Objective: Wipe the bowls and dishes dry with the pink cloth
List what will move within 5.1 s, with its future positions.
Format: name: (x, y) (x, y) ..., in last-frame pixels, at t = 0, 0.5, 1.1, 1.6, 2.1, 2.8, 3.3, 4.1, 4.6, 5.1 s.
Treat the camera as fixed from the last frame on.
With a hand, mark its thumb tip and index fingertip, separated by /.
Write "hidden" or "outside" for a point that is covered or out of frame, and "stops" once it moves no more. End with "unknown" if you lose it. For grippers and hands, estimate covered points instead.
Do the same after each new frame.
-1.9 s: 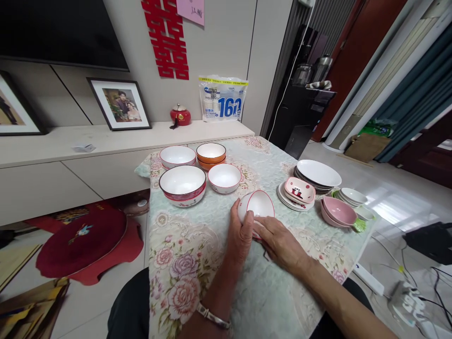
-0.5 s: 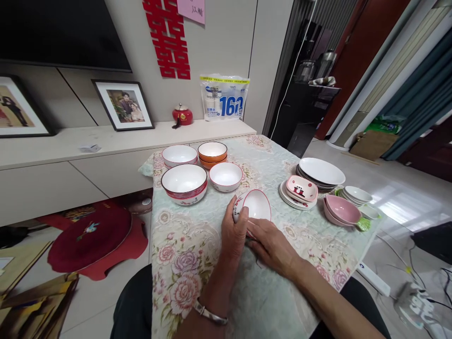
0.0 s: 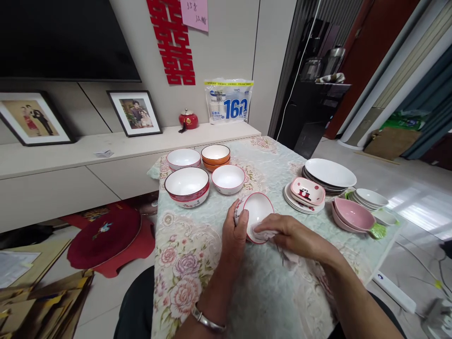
pink cloth: (271, 237) (255, 228) (260, 241) (257, 235) (255, 231) (253, 224) (256, 217) (259, 241) (261, 216) (261, 241)
left hand: (243, 209)/(239, 199) (245, 211)/(241, 200) (243, 210)/(242, 200) (243, 209)/(240, 197) (246, 212)/(244, 200) (243, 210)/(231, 200) (246, 210)/(237, 199) (254, 214)/(238, 200) stops
right hand: (274, 235)/(253, 232) (263, 227)/(255, 226) (257, 237)/(245, 240) (252, 239)/(238, 225) (262, 229)/(255, 226) (254, 240)/(247, 242) (258, 236)/(248, 237) (261, 236)/(252, 237) (265, 237)/(250, 230) (263, 239)/(249, 232)

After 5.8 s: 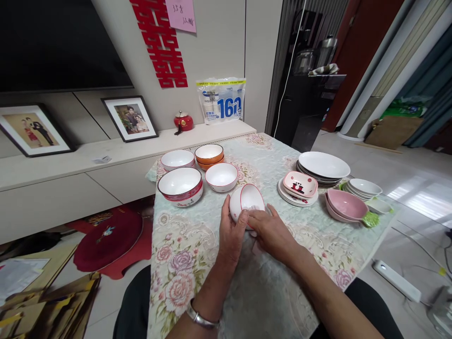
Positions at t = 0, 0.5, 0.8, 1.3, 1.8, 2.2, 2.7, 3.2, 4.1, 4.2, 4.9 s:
white bowl with red rim and base: (247, 202) (247, 202) (249, 204) (249, 202) (248, 202) (246, 202) (246, 203) (260, 208) (254, 207) (253, 207) (247, 208)
pink cloth: (253, 233) (251, 234) (252, 239) (251, 233) (249, 215) (247, 217) (249, 237) (252, 234) (251, 209) (252, 208) (284, 213)
left hand: (245, 208)/(230, 194) (241, 207)/(230, 196) (246, 209)/(231, 196) (241, 208)/(233, 196) (235, 206)/(234, 195) (238, 207)/(235, 196) (233, 207)/(233, 198) (244, 209)/(249, 202) (250, 213)/(243, 197) (251, 214)/(241, 197) (232, 206)/(233, 196)
right hand: (257, 233)/(242, 227) (253, 233)/(239, 226) (250, 230)/(242, 229) (257, 233)/(241, 227) (250, 227)/(240, 228) (256, 224)/(242, 222) (253, 237)/(235, 230) (251, 223)/(235, 221) (257, 216)/(248, 205) (257, 218)/(250, 212) (278, 208)/(270, 203)

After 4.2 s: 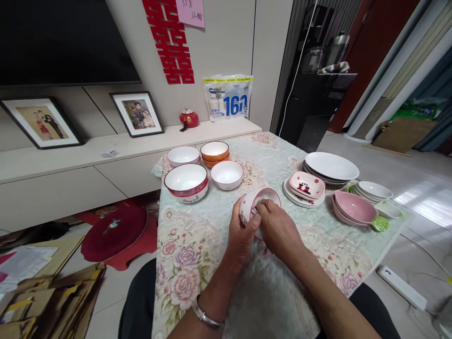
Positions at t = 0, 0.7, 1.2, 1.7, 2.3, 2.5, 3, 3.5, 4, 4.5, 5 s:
white bowl with red rim and base: (259, 206) (253, 207) (256, 208) (280, 221) (274, 214) (274, 214) (267, 212) (276, 219) (264, 209) (278, 221) (277, 221)
pink cloth: (257, 207) (291, 214) (277, 236) (308, 239) (288, 196) (288, 192) (258, 211) (283, 198) (250, 215) (281, 197) (246, 223)
left hand: (257, 213)/(247, 196) (238, 204)/(239, 194) (236, 204)/(246, 195) (281, 253)/(260, 200) (288, 245)/(287, 244) (286, 237)/(282, 234) (269, 223)/(268, 221) (273, 226)/(276, 223) (269, 227)/(269, 223) (281, 242)/(278, 228) unknown
right hand: (262, 217)/(255, 211) (285, 208)/(277, 202) (268, 201)/(264, 192) (285, 210)/(278, 205) (296, 187)/(279, 195) (294, 185)/(283, 190) (266, 213)/(258, 203) (285, 189)/(279, 190) (255, 219)/(254, 221) (287, 190)/(281, 191) (256, 223)/(251, 226)

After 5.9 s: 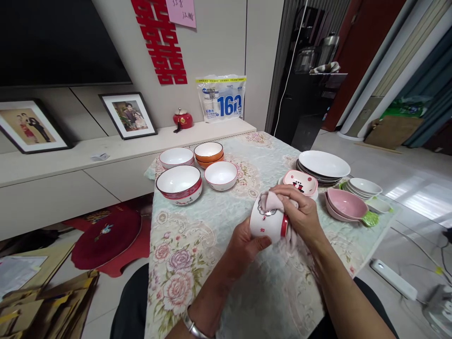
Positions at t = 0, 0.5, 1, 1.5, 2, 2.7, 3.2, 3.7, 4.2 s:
white bowl with red rim and base: (269, 219) (268, 221) (271, 226) (268, 225) (275, 224) (244, 203) (243, 206) (244, 201) (250, 211)
pink cloth: (277, 205) (276, 205) (267, 206) (259, 213) (283, 205) (234, 215) (252, 203) (237, 218) (262, 206)
left hand: (276, 239)/(274, 222) (275, 243)/(273, 227) (276, 241)/(273, 227) (275, 239)/(273, 226) (284, 247)/(282, 236) (233, 210)/(236, 196) (220, 204)/(230, 192) (223, 205)/(237, 199) (237, 206)/(245, 196)
right hand: (277, 197)/(270, 195) (275, 197)/(268, 198) (273, 200)/(266, 198) (268, 209)/(261, 209) (280, 193)/(272, 194) (244, 224)/(236, 220) (260, 207)/(256, 206) (250, 224)/(242, 224) (268, 203)/(265, 206)

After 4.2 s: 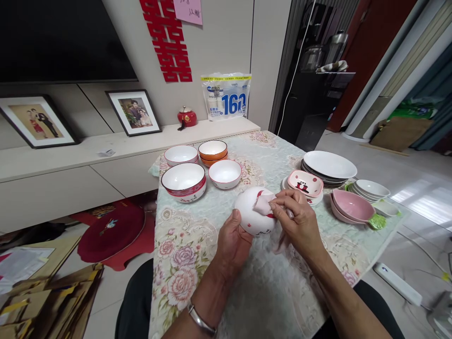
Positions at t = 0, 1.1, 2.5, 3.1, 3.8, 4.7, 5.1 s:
white bowl with red rim and base: (254, 210) (255, 208) (261, 210) (266, 217) (287, 225) (280, 220) (260, 211)
pink cloth: (267, 205) (262, 201) (275, 207) (263, 226) (309, 203) (304, 210) (282, 206)
left hand: (242, 205)/(250, 195) (246, 208)/(252, 205) (259, 214)/(263, 212) (279, 234)/(274, 232) (288, 244)/(287, 239) (270, 227)/(271, 212) (248, 208)/(255, 198)
right hand: (273, 203)/(270, 206) (271, 212)/(265, 212) (276, 207)/(276, 213) (272, 219)/(259, 215) (294, 193)/(290, 193) (306, 186)/(293, 189) (286, 210)/(284, 190)

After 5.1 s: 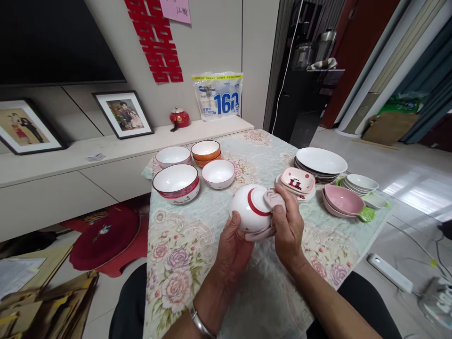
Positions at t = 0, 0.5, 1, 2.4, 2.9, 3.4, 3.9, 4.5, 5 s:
white bowl with red rim and base: (252, 209) (251, 211) (251, 208) (252, 210) (254, 211) (247, 208) (251, 205) (251, 210) (259, 216)
pink cloth: (273, 203) (260, 208) (285, 220) (275, 213) (278, 215) (254, 207) (258, 209) (262, 210) (275, 203)
left hand: (239, 207)/(247, 197) (246, 211)/(249, 197) (238, 215)/(242, 197) (247, 212)/(250, 198) (240, 207)/(245, 197) (233, 206)/(248, 196) (236, 211)/(257, 205) (228, 208)/(245, 196) (236, 206)/(247, 197)
right hand: (277, 207)/(275, 187) (267, 205)/(259, 200) (288, 200)/(283, 198) (273, 205)/(267, 204) (277, 197)/(273, 195) (256, 221)/(249, 220) (243, 220)/(238, 222) (268, 220)/(262, 221) (279, 198)/(272, 195)

